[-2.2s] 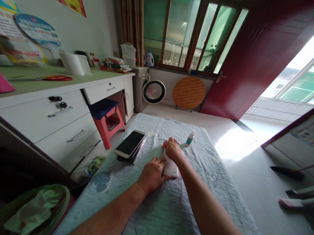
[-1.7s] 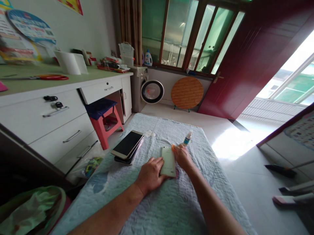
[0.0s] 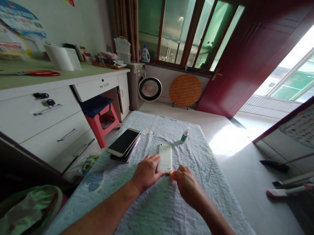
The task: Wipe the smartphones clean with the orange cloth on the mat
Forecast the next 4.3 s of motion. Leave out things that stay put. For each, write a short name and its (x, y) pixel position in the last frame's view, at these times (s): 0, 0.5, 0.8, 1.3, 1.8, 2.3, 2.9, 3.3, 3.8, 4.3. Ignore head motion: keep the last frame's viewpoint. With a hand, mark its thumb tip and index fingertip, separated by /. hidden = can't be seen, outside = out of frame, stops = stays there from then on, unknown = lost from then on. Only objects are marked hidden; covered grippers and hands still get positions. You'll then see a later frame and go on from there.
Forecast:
small orange cloth: (172, 174) (167, 157) (166, 147) (159, 149) (161, 155) (166, 144) (172, 154) (170, 151) stops
left hand: (164, 173)/(163, 160) (168, 174)/(164, 160) (166, 173)/(164, 160) (167, 173)/(160, 153) (164, 171)/(156, 145) (167, 174)/(164, 159) (163, 173)/(163, 158) stops
right hand: (175, 175)/(173, 183) (168, 157)/(166, 161) (167, 146)/(164, 149) (159, 153)/(157, 156) (158, 161)/(156, 163) (168, 144)/(166, 147) (173, 156)/(171, 160) (171, 152)/(169, 156) (171, 153)/(168, 153) (171, 154)/(168, 153)

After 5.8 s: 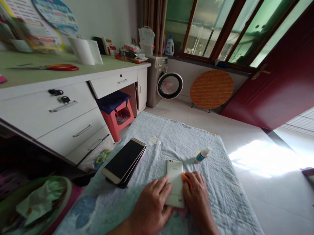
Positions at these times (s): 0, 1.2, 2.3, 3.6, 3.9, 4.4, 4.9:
small orange cloth: (184, 176) (185, 177) (188, 169) (202, 167) (202, 168) (203, 171) (203, 176)
white smartphone: (175, 183) (175, 183) (179, 180) (190, 192) (195, 201) stops
left hand: (167, 205)/(173, 185) (169, 205)/(173, 180) (175, 200)/(176, 178) (186, 194)/(182, 174) (185, 190)/(182, 171) (183, 195)/(182, 174) (180, 201)/(181, 179)
right hand: (187, 182)/(182, 178) (187, 182)/(184, 180) (189, 172)/(186, 172) (203, 167)/(200, 169) (204, 169)/(201, 169) (205, 174)/(201, 173) (204, 179)/(200, 176)

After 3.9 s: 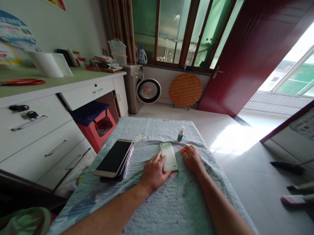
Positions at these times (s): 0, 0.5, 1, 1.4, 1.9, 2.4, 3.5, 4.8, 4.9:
left hand: (171, 170)/(166, 157) (170, 175)/(167, 159) (168, 180)/(166, 163) (169, 180)/(167, 161) (168, 180)/(167, 163) (168, 184)/(167, 166) (171, 181)/(169, 164) (171, 183)/(172, 171) (175, 185)/(173, 171)
right hand: (184, 151)/(182, 152) (186, 154)/(183, 155) (185, 158)/(182, 157) (183, 152)/(182, 152) (185, 153)/(183, 153) (187, 159)/(184, 158) (187, 153)/(184, 154) (190, 155)/(187, 155) (190, 155)/(187, 155)

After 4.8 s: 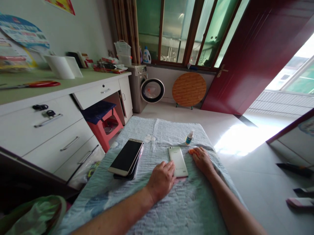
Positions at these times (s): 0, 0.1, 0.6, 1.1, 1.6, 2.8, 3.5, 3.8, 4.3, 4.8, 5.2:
small orange cloth: (191, 151) (192, 152) (190, 162) (190, 163) (182, 158) (177, 162) (179, 162) (179, 162) (170, 168) (173, 161) (168, 158)
white smartphone: (178, 161) (178, 161) (178, 165) (176, 167) (173, 172) (175, 171) (175, 171) (175, 171) (168, 174) stops
left hand: (175, 178)/(176, 167) (179, 180)/(177, 167) (188, 185)/(186, 170) (183, 184)/(183, 173) (176, 191)/(173, 173) (174, 188)/(172, 170) (180, 188)/(175, 171) (177, 191)/(175, 172) (170, 191)/(169, 171) (171, 194)/(170, 176) (170, 192)/(169, 179)
right hand: (194, 153)/(191, 153) (194, 153)/(190, 153) (193, 165)/(189, 164) (193, 165)/(189, 163) (184, 159)/(182, 158) (179, 168)/(176, 167) (182, 167)/(179, 166) (181, 165)/(178, 164) (173, 171)/(169, 170) (174, 165)/(169, 167) (171, 164)/(167, 165)

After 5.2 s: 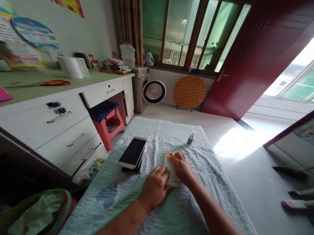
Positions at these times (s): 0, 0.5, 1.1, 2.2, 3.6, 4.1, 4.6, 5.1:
small orange cloth: (170, 155) (164, 152) (178, 156) (178, 159) (166, 151) (164, 158) (165, 165) (167, 151)
left hand: (173, 187)/(172, 175) (175, 187)/(172, 173) (173, 186)/(172, 176) (174, 187)/(172, 175) (169, 186)/(170, 174) (172, 184)/(163, 159) (169, 183)/(161, 157) (170, 185)/(170, 169)
right hand: (173, 161)/(169, 162) (166, 153)/(162, 153) (180, 161)/(177, 164) (180, 160)/(178, 164) (167, 152)/(166, 153) (164, 164)/(160, 165) (164, 172)/(160, 174) (170, 153)/(167, 153)

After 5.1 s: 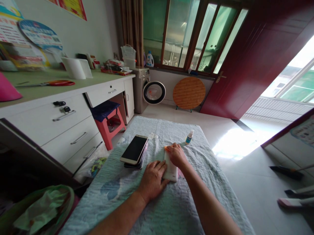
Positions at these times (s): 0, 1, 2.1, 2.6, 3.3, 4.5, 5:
small orange cloth: (166, 148) (178, 153) (178, 154) (178, 154) (178, 155) hidden (172, 157)
left hand: (170, 180)/(169, 165) (166, 180)/(168, 165) (165, 179)/(166, 166) (165, 179)/(167, 166) (165, 180)/(167, 166) (169, 184)/(169, 170) (169, 183)/(170, 176)
right hand: (169, 150)/(166, 151) (180, 157)/(177, 156) (180, 159)/(177, 157) (181, 159)/(177, 157) (181, 160)/(177, 157) (181, 169)/(180, 174) (171, 161)/(170, 162)

